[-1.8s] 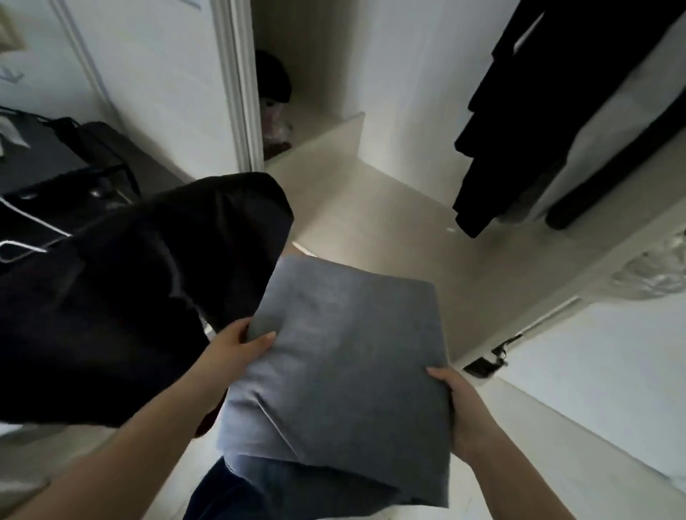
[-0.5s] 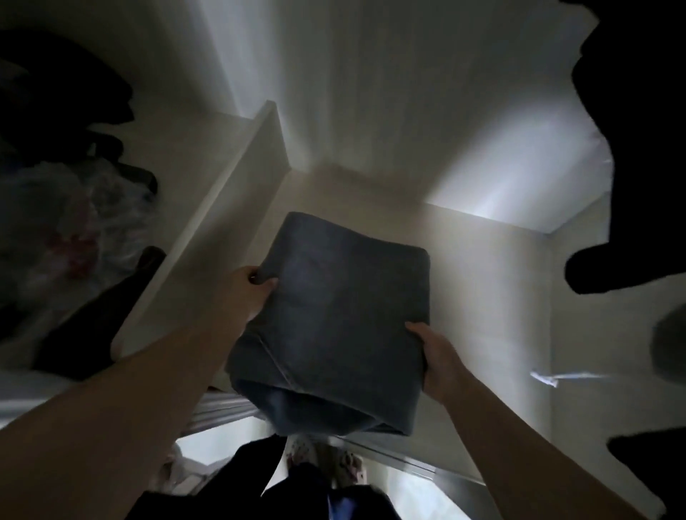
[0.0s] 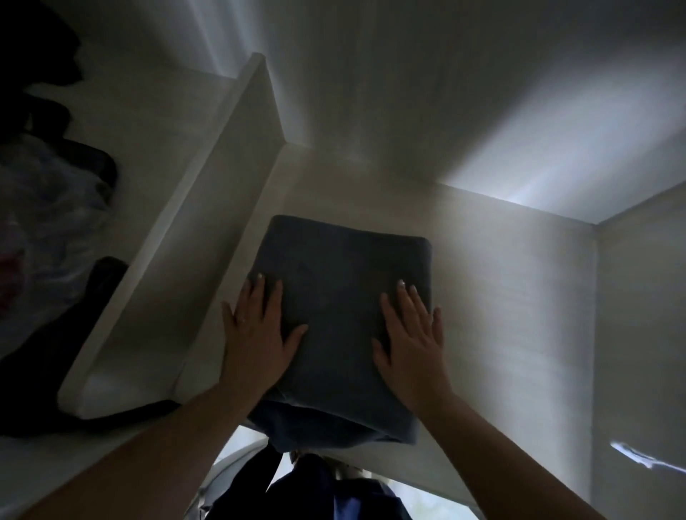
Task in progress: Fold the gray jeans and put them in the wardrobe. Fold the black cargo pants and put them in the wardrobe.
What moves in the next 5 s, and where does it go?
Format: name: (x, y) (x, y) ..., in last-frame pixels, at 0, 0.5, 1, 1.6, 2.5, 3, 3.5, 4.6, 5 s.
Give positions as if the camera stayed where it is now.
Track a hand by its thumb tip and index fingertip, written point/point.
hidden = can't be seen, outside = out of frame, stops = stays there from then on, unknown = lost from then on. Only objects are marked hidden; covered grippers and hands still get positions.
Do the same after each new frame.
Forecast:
folded gray jeans: (338, 327) (328, 292) (332, 228) (335, 217) hidden hidden hidden hidden hidden
left hand: (305, 321)/(276, 282) (302, 281)/(282, 257) (306, 222)/(289, 198) (307, 207)/(292, 187) unknown
right hand: (375, 337)/(387, 293) (357, 299)/(373, 271) (357, 234)/(374, 208) (360, 222)/(371, 198) unknown

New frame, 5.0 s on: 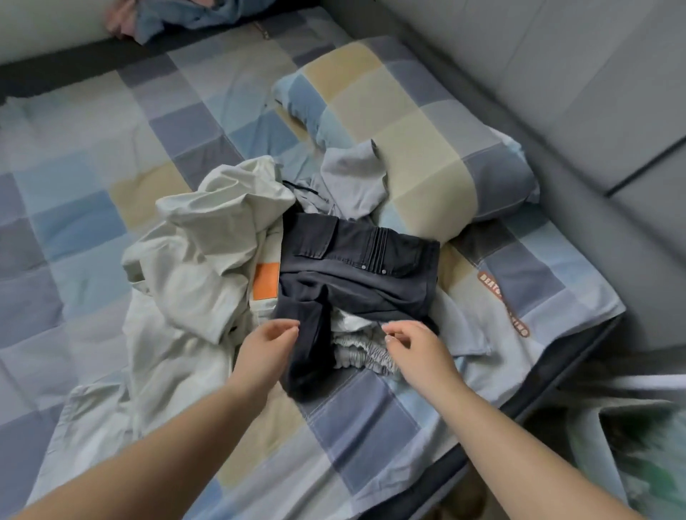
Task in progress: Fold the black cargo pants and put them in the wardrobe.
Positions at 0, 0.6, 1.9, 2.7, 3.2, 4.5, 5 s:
black cargo shorts: (348, 279) (352, 277) outside hidden hidden hidden hidden
left hand: (296, 329)/(301, 327) (336, 315)/(341, 306) unknown
right hand: (388, 337)/(377, 327) (321, 293)/(334, 294) unknown

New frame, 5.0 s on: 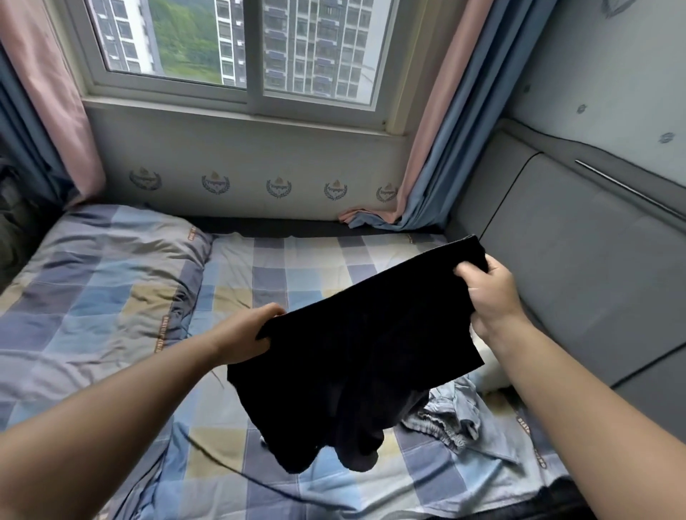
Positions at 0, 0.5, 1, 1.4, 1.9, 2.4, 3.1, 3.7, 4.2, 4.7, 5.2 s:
black cargo shorts: (359, 354) (295, 392) (221, 300) (266, 289) (273, 428) (281, 467) (266, 448) (238, 455) (280, 440) (316, 436) (325, 436)
left hand: (268, 337)/(284, 317) (198, 328)/(188, 322) (129, 212)/(121, 216) (154, 281)/(161, 276) outside/(190, 496) outside outside outside/(183, 510) (269, 498)/(274, 468) (346, 502)/(352, 472) (348, 498)/(337, 469)
right hand: (450, 268)/(448, 263) (405, 316)/(405, 311) (344, 234)/(341, 229) (364, 290)/(357, 283) (361, 495)/(352, 482) outside (202, 477)/(199, 466) (160, 454)/(176, 445) (241, 418)/(232, 414) (350, 403)/(353, 385) (363, 437)/(381, 412)

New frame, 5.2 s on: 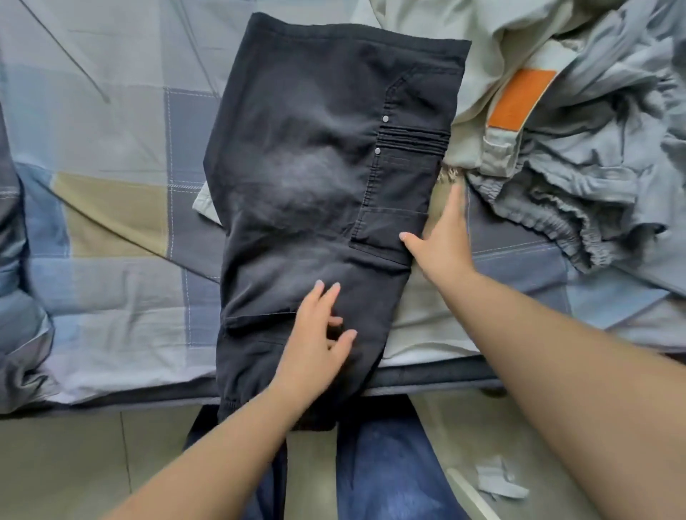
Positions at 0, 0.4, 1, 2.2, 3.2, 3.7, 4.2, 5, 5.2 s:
black cargo shorts: (322, 220) (330, 225) (325, 241) (315, 293) (333, 200) (338, 196) (338, 205) (337, 293) (335, 293)
left hand: (351, 332)/(338, 283) (243, 348)/(233, 338) (263, 386)/(250, 378) (208, 402)/(213, 378) (252, 137)/(246, 140) (249, 212)/(238, 221) (250, 245)/(242, 229) (257, 390)/(238, 384) (258, 384)/(243, 378)
right hand: (402, 230)/(455, 184) (336, 386)/(344, 381) (367, 384)/(366, 396) (373, 442)/(385, 423) (438, 157)/(446, 152) (408, 218)/(409, 221) (412, 239)/(424, 229) (416, 398)/(423, 394) (413, 389)/(426, 385)

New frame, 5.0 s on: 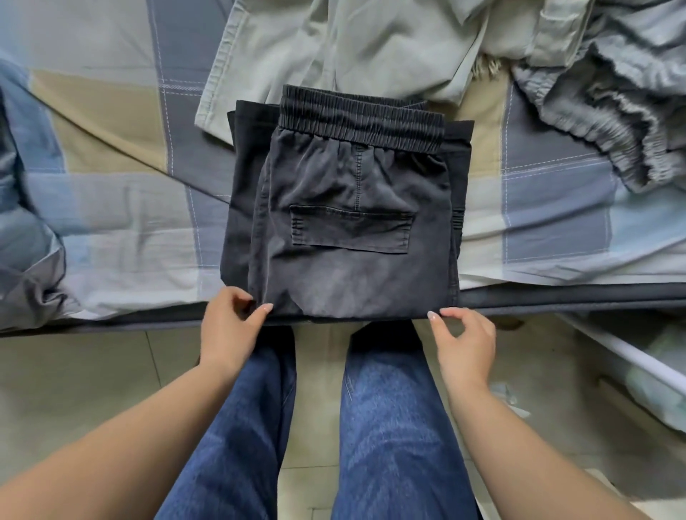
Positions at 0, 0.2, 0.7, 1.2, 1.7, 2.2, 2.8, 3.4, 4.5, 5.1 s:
black cargo shorts: (349, 209) (348, 209) (351, 214) (351, 209) (350, 208) (349, 214) outside hidden outside outside
left hand: (270, 306)/(250, 299) (270, 300)/(254, 294) (277, 266)/(264, 262) (332, 137)/(327, 130) (275, 213)/(270, 222) (280, 209)/(276, 205) unknown
right hand: (430, 315)/(438, 312) (428, 307)/(441, 303) (460, 251)/(462, 254) (422, 136)/(424, 137) (423, 199)/(428, 204) (424, 223)/(430, 212) outside unknown

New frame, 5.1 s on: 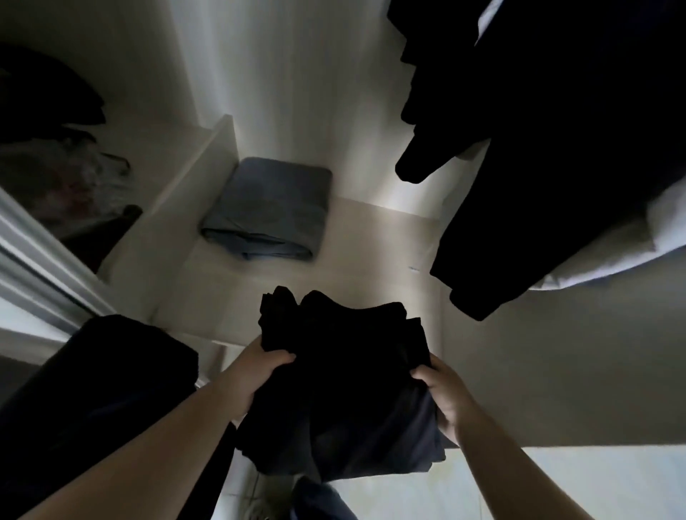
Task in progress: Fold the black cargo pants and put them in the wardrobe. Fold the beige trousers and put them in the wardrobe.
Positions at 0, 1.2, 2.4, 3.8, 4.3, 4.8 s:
black cargo shorts: (343, 388) (354, 310) (386, 252) (362, 260) hidden hidden
left hand: (298, 355)/(297, 329) (340, 332)/(336, 311) (371, 260)/(367, 243) outside unknown
right hand: (407, 376)/(397, 360) (359, 331)/(370, 307) (386, 261)/(395, 248) (39, 296)/outside unknown

